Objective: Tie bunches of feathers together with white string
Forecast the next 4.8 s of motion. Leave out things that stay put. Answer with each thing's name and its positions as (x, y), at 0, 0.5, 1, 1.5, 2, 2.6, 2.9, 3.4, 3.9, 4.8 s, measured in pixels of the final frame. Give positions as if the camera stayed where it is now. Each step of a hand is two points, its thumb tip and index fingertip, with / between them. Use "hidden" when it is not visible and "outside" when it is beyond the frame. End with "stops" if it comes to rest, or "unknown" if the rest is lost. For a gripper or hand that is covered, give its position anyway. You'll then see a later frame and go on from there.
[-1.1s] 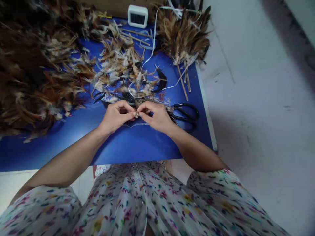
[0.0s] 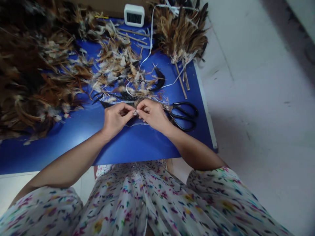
bunch of brown feathers: (136, 106) (138, 106) (139, 105) (139, 105) (139, 105) (139, 103) (139, 102) (138, 100) (135, 94) (111, 79)
left hand: (136, 111)/(134, 111) (136, 111)/(134, 112) (136, 111)/(134, 112) (137, 112)/(134, 112) (137, 111)/(133, 112) (136, 112)/(131, 111) (135, 112)/(131, 110) (135, 109)/(128, 109) (132, 106)/(127, 106) (122, 98)/(119, 100)
right hand: (137, 111)/(138, 112) (138, 111)/(137, 112) (138, 111)/(138, 114) (138, 111)/(138, 114) (138, 111)/(138, 113) (141, 111)/(141, 112) (142, 110)/(142, 111) (143, 109)/(142, 110) (142, 106)/(138, 108) (142, 103)/(135, 101)

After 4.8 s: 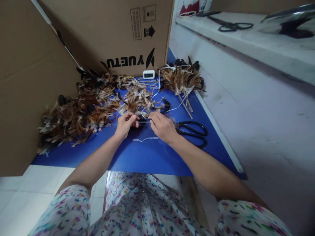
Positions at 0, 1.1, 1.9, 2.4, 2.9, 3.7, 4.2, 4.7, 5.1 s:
bunch of brown feathers: (132, 105) (64, 113) hidden hidden hidden hidden hidden hidden hidden
left hand: (137, 116)/(135, 118) (62, 116)/(62, 116) (155, 154)/(159, 135) (158, 145)/(163, 135) (149, 135)/(158, 135) (156, 145)/(156, 145) stops
right hand: (152, 119)/(147, 119) (152, 121)/(150, 121) (154, 119)/(152, 118) (154, 118)/(153, 118) (154, 118)/(152, 118) (124, 107)/(122, 108) (116, 107)/(116, 107) (118, 99)/(119, 99) (113, 98)/(114, 96)

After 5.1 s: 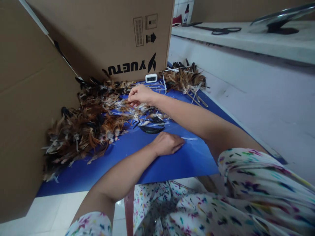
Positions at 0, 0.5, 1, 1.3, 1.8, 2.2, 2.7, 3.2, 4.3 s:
strip of white string: hidden hidden hidden hidden hidden (128, 92) (186, 88) (187, 100) (184, 99)
left hand: (183, 145)/(181, 145) (183, 144)/(181, 146) (182, 144)/(181, 146) (183, 144)/(182, 146) (179, 144)/(180, 146) (182, 141)/(183, 142) (180, 134)/(182, 134) (146, 103)/(149, 102) (120, 92)/(121, 93)
right hand: (127, 102)/(129, 99) (123, 112)/(120, 110) (138, 111)/(135, 109) (127, 110)/(125, 105) (119, 107)/(117, 108) (135, 92)/(135, 94) (207, 68)/(203, 68) (203, 106)/(200, 104) (193, 118)/(191, 119)

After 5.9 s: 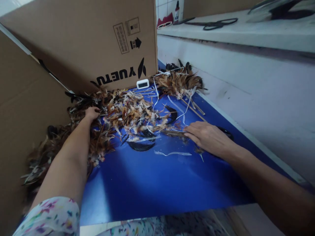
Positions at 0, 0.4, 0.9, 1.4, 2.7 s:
left hand: (103, 115)/(101, 111) (106, 105)/(106, 102) (108, 105)/(105, 99) (115, 111)/(115, 112) (98, 103)/(92, 83)
right hand: (186, 133)/(185, 133) (185, 133)/(185, 133) (185, 131)/(184, 132) (183, 128)/(180, 128) (184, 129)/(178, 131)

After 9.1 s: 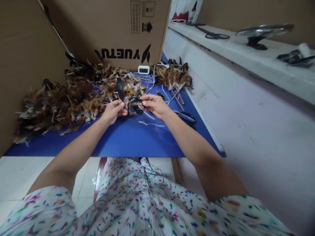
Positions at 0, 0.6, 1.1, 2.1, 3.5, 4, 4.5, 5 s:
long black feather: (120, 89) (130, 93) (133, 95) (132, 95) (136, 99) (139, 94) (118, 86) (118, 89)
left hand: (128, 103)/(124, 105) (131, 105)/(127, 108) (134, 108)/(129, 109) (133, 108)/(128, 109) (136, 111)/(131, 112) (131, 112)/(132, 115) (122, 100)/(121, 103) (122, 100)/(122, 104)
right hand: (141, 104)/(140, 100) (139, 107)/(139, 104) (134, 109)/(135, 112) (137, 108)/(137, 107) (134, 110)/(135, 113) (134, 105)/(137, 111) (139, 110)/(142, 111) (141, 106)/(142, 109)

